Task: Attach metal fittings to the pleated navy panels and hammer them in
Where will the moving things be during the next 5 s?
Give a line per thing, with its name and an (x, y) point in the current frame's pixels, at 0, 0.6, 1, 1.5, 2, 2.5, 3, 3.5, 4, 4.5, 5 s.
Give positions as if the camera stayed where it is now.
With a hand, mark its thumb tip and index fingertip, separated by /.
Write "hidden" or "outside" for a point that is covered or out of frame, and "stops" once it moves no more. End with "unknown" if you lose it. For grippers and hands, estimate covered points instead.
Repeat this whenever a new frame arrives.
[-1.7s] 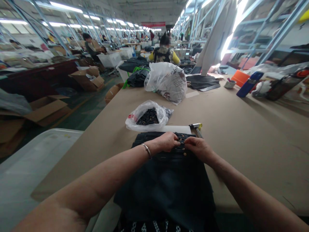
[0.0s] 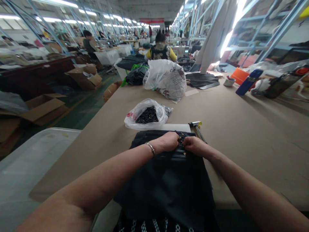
mallet with yellow and black head: (201, 135) (201, 135) (201, 135) (201, 135) (201, 135) (201, 135) (201, 135) (201, 135) (201, 135) (204, 140) (199, 143)
left hand: (177, 144)/(177, 145) (174, 144)/(172, 146) (179, 146)/(177, 148) (184, 148)/(180, 150) (180, 151)/(177, 153) (179, 150)/(177, 153) (176, 151)/(174, 153) (181, 143)/(184, 147) (151, 108)/(151, 111) (192, 147)/(186, 132) (179, 146)/(177, 136)
right hand: (187, 148)/(184, 147) (181, 142)/(181, 141) (182, 142)/(185, 144) (185, 149)/(186, 147) (188, 152)/(185, 153) (188, 153)/(185, 154) (188, 152)/(188, 154) (177, 146)/(179, 149) (195, 144)/(195, 146) (216, 158)/(212, 148) (212, 165)/(209, 155)

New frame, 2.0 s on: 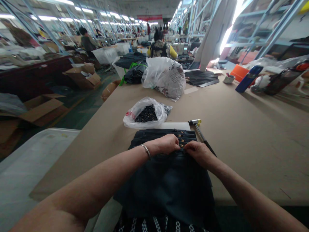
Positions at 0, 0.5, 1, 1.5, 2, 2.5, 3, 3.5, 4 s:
mallet with yellow and black head: (202, 137) (202, 137) (202, 137) (202, 137) (202, 137) (203, 138) (198, 141) (199, 138) (194, 151)
left hand: (179, 150)/(177, 152) (178, 149)/(176, 151) (175, 149)/(173, 152) (180, 142)/(183, 146) (149, 107)/(150, 110) (191, 145)/(185, 130) (178, 144)/(176, 134) stops
right hand: (187, 150)/(184, 152) (187, 151)/(185, 153) (187, 151)/(187, 152) (176, 145)/(179, 148) (194, 143)/(195, 144) (215, 156)/(212, 146) (211, 163)/(208, 153) (213, 161)/(211, 147) (213, 170)/(208, 157)

